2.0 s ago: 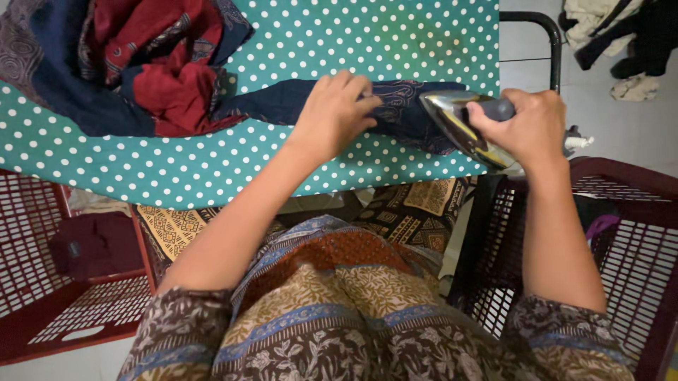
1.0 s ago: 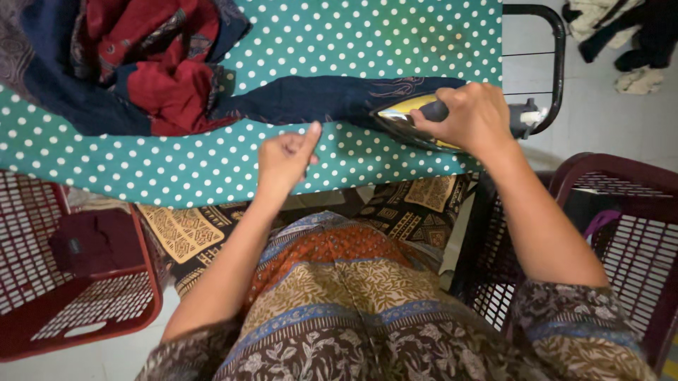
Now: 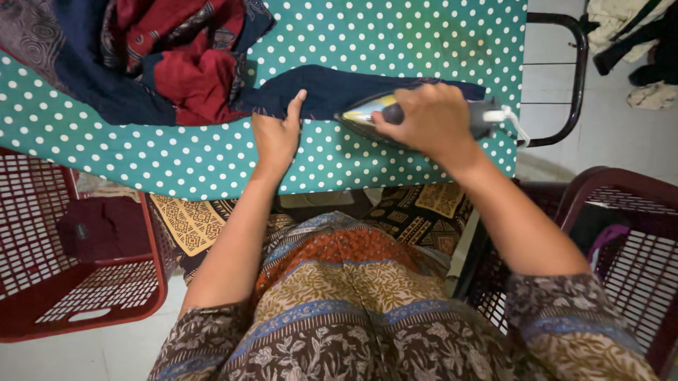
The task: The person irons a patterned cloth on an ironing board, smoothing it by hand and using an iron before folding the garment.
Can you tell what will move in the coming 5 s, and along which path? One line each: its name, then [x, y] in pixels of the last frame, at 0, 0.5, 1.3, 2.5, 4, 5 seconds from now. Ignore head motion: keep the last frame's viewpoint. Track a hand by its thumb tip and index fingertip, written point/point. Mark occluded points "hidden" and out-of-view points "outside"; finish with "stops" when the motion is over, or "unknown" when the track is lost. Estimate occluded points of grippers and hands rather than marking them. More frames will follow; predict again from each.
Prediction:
grey and yellow iron: [415, 116] [445, 128] [460, 126] [547, 58] [566, 69] [566, 69]
red and navy patterned shirt: [193, 70] [197, 69] [199, 66] [195, 66] [209, 96] [211, 111]
left hand: [302, 93]/[298, 87] [303, 93]/[299, 88] [304, 91]/[302, 86] [305, 98]/[300, 88] [179, 161]/[166, 134] [166, 130]/[153, 127]
right hand: [374, 116]/[405, 109] [405, 122]/[433, 117] [430, 116]/[456, 110] [551, 35]/[572, 35] [513, 134]/[518, 133] [549, 145]/[562, 143]

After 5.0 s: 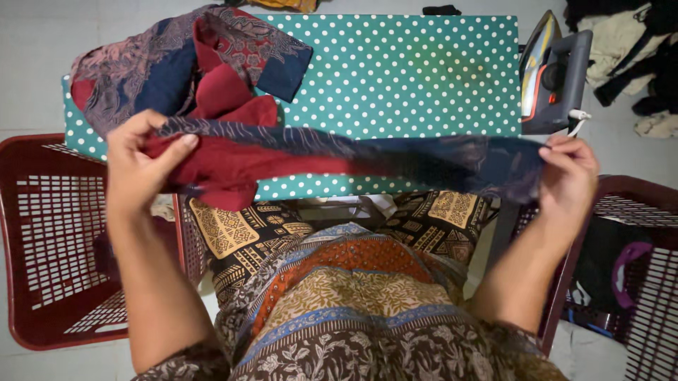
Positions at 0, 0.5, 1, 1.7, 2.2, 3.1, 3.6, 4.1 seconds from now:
red and navy patterned shirt: [233, 122] [235, 113] [230, 106] [224, 114] [233, 126] [232, 101] [305, 112] outside
left hand: [194, 140]/[182, 137] [220, 84]/[213, 90] [234, 146]/[229, 137] [234, 176]/[222, 163] [231, 174]/[210, 160] [297, 152]/[293, 138] [318, 158]/[315, 103] [52, 18]/outside
right hand: [550, 153]/[563, 151] [547, 118]/[553, 109] [461, 155]/[478, 128] [497, 141]/[516, 133] [542, 145]/[543, 162] [409, 143]/[432, 91] [462, 143]/[464, 135] outside

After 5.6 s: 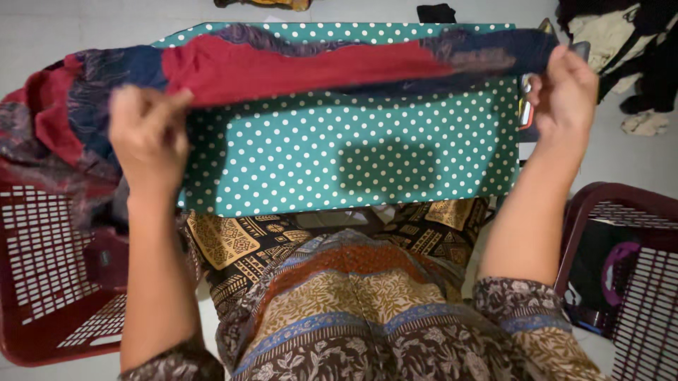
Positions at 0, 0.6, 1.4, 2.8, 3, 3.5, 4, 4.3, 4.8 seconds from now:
red and navy patterned shirt: [201, 76] [189, 121] [191, 132] [198, 132] [195, 133] [193, 134] [190, 134] [192, 134] [198, 134]
left hand: [178, 114]/[185, 103] [256, 161]/[258, 149] [300, 175]/[302, 168] [387, 96]/[381, 86] [387, 116]/[383, 103] [369, 172]/[381, 160] [382, 171]/[382, 159] [374, 175]/[381, 166] [395, 187]/[411, 162]
right hand: [554, 49]/[544, 65] [481, 121]/[494, 114] [404, 161]/[397, 151] [405, 177]/[392, 161] [400, 175]/[390, 163] [441, 160]/[437, 150] [431, 165]/[426, 152] [440, 161]/[439, 155] [437, 177]/[438, 155]

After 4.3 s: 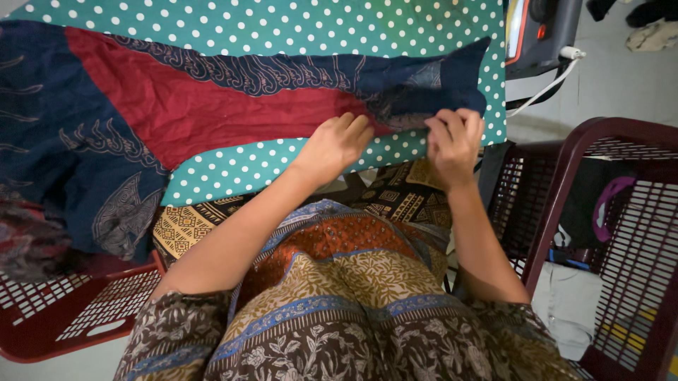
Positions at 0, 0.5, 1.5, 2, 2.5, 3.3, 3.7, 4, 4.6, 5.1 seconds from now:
grey and yellow iron: [540, 28] [540, 28] [540, 28] [540, 28] [540, 28] [540, 28] [550, 18] [595, 18] [459, 97] [455, 102]
left hand: [356, 146]/[364, 136] [381, 158]/[397, 130] [391, 162]/[400, 125] [389, 148]/[397, 117] [391, 141]/[397, 106] [394, 134]/[398, 91] [397, 141]/[398, 92] [370, 151]/[365, 105] [346, 153]/[352, 127] [294, 142]/[300, 142]
right hand: [431, 125]/[429, 119] [427, 144]/[427, 119] [471, 114]/[480, 110] [466, 109]/[486, 110] [461, 62]/[474, 51] [459, 87]/[478, 90] outside outside [419, 98]/[448, 94] [417, 97]/[444, 89]

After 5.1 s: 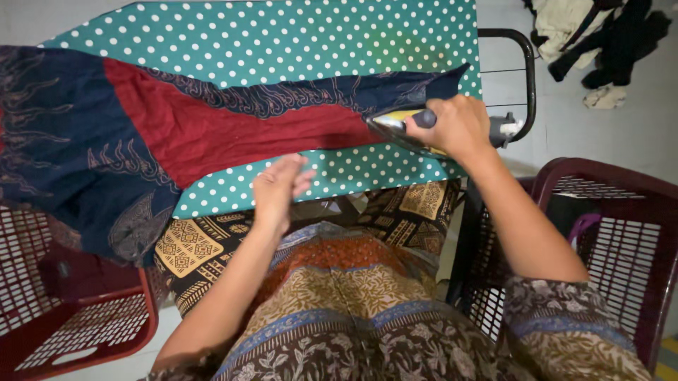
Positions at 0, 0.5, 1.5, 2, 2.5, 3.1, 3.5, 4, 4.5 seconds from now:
grey and yellow iron: [443, 128] [412, 138] [388, 146] [402, 153] [407, 147] [390, 134] [361, 131] [375, 155] [353, 145]
red and navy patterned shirt: [157, 129] [152, 132] [145, 138] [150, 139] [154, 128] [151, 127] [147, 141] [147, 141] [155, 144]
left hand: [293, 162]/[299, 162] [265, 147]/[264, 165] [247, 150]/[254, 168] [242, 153]/[266, 190] [346, 98]/[330, 72] [320, 80]/[311, 65] [268, 155]/[288, 175] [221, 150]/[231, 171] [233, 147]/[236, 165]
right hand: [407, 124]/[430, 118] [377, 128]/[402, 124] [353, 146]/[375, 140] [367, 152]/[393, 148] [370, 140]/[398, 136] [358, 117]/[383, 118] [331, 113]/[359, 113] [346, 144]/[372, 136] [320, 138]/[343, 126]

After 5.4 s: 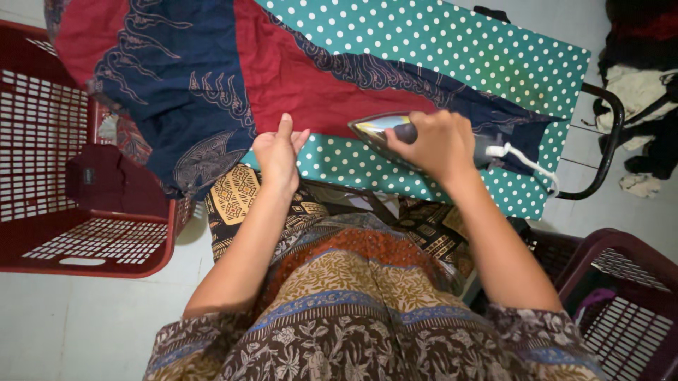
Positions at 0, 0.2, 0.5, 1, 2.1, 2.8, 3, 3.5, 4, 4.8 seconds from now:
grey and yellow iron: [422, 140] [395, 129] [409, 134] [498, 173] [375, 125] [325, 109] [315, 113] [331, 127] [360, 125] [438, 135]
red and navy patterned shirt: [249, 87] [241, 83] [233, 80] [242, 78] [242, 85] [240, 82] [236, 82] [237, 83] [239, 81] [241, 60]
left hand: [287, 115]/[294, 131] [275, 114]/[284, 135] [262, 112]/[271, 134] [268, 112]/[273, 133] [254, 117]/[269, 134] [231, 123]/[251, 152] [230, 126]/[252, 153] [226, 128]/[246, 160] [221, 131]/[244, 157] [412, 59]/[404, 45]
right hand: [388, 130]/[413, 128] [368, 111]/[392, 107] [383, 115]/[407, 108] [487, 141]/[512, 156] [341, 116]/[367, 108] [286, 111]/[310, 96] [273, 112]/[301, 101] [287, 135]/[315, 124] [323, 117]/[350, 104] [401, 120]/[429, 120]

